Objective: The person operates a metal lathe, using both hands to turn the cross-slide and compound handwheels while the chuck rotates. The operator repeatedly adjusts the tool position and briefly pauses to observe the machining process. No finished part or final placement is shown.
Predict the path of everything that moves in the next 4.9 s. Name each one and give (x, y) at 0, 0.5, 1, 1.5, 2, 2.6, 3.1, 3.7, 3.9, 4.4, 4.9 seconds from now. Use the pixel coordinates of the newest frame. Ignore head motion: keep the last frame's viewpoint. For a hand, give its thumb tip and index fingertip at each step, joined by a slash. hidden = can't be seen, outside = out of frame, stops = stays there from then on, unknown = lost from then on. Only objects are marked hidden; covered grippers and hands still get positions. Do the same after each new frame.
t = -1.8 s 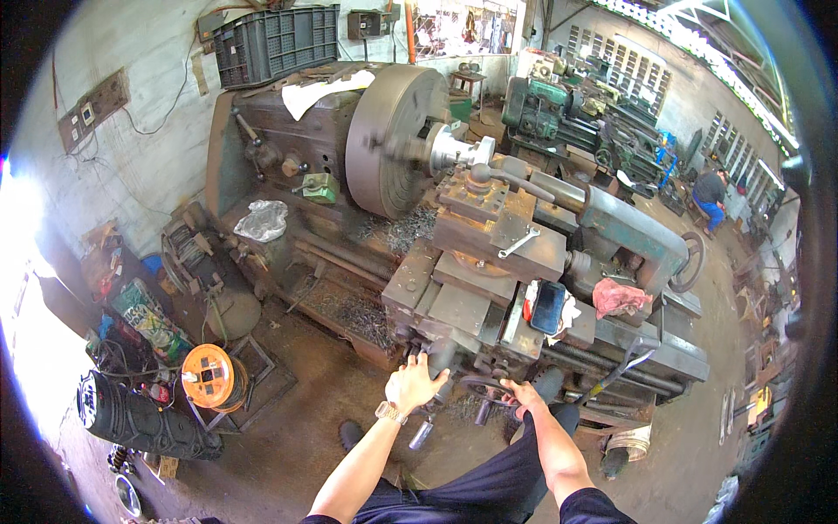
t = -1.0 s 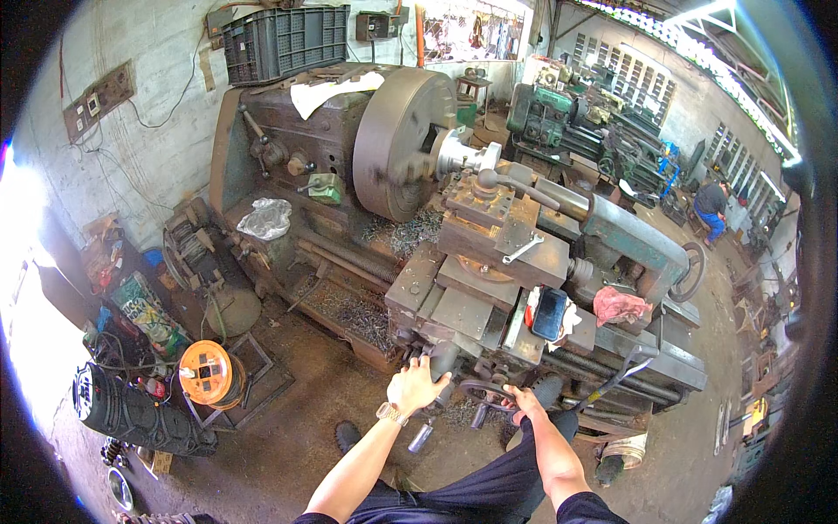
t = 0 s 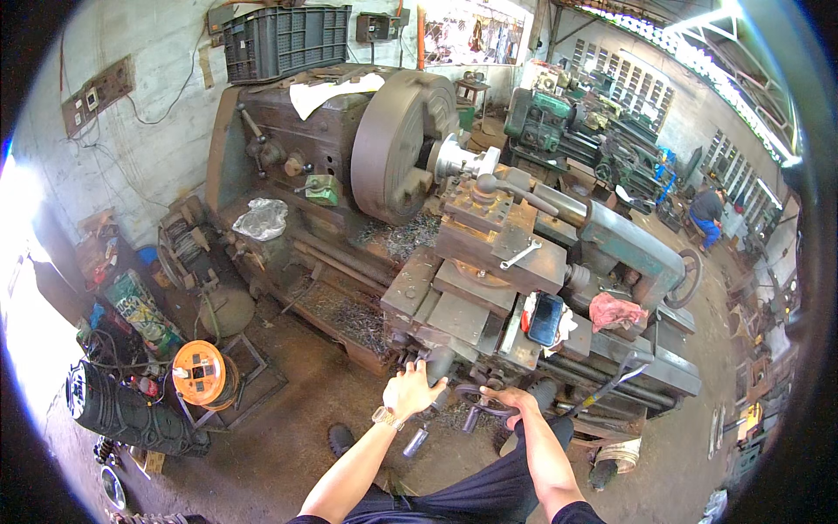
right hand: (482, 391)/(494, 403) (479, 394)/(488, 404) (482, 392)/(495, 405) (491, 390)/(495, 396) (496, 383)/(497, 390) (494, 381)/(494, 387) (493, 381)/(492, 386) (497, 379)/(494, 384) (496, 376)/(494, 381) (476, 385)/(484, 386) (464, 374)/(467, 379)

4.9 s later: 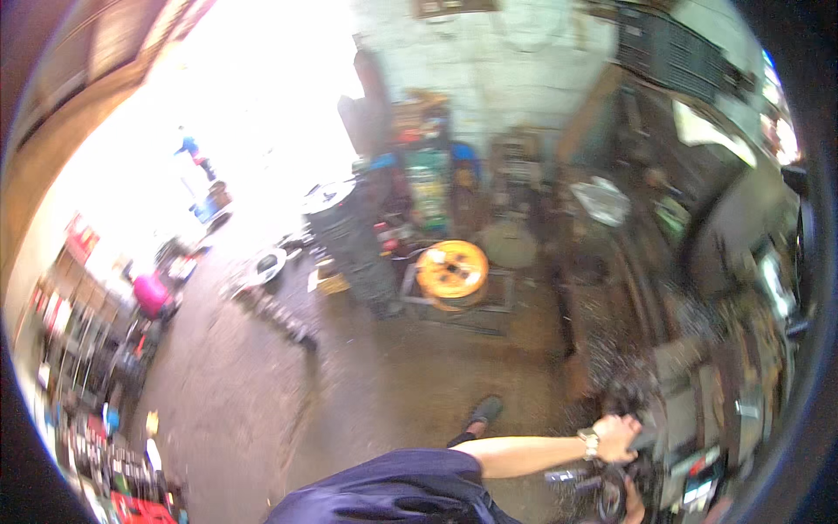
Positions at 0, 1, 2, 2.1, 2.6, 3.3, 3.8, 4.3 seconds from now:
right hand: (629, 459)/(621, 466) (625, 475)/(614, 480) (625, 482)/(615, 486) (625, 483)/(615, 486) (625, 487)/(614, 490) (617, 492)/(606, 503) (618, 493)/(606, 502) (629, 454)/(611, 458)

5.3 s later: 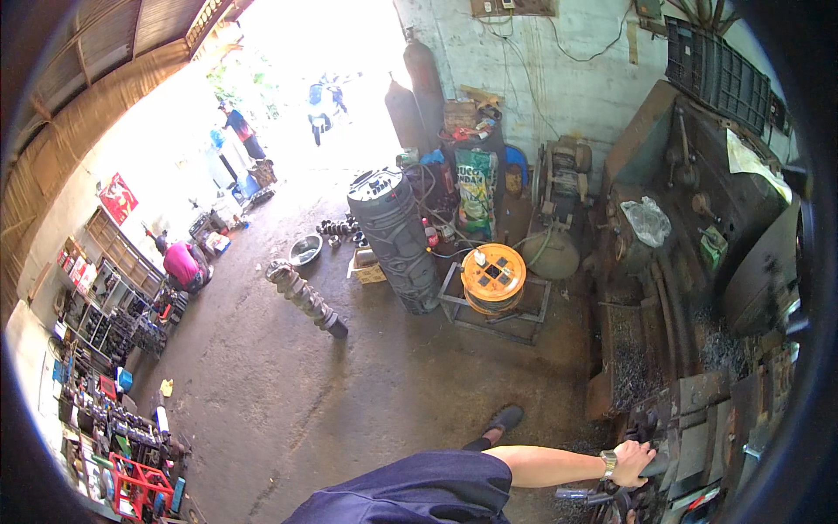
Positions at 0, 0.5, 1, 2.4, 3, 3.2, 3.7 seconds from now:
right hand: (629, 473)/(611, 475) (626, 478)/(609, 479) (626, 483)/(610, 483) (619, 520)/outside (624, 504)/(607, 518) (621, 493)/(613, 510) (616, 497)/(610, 512)

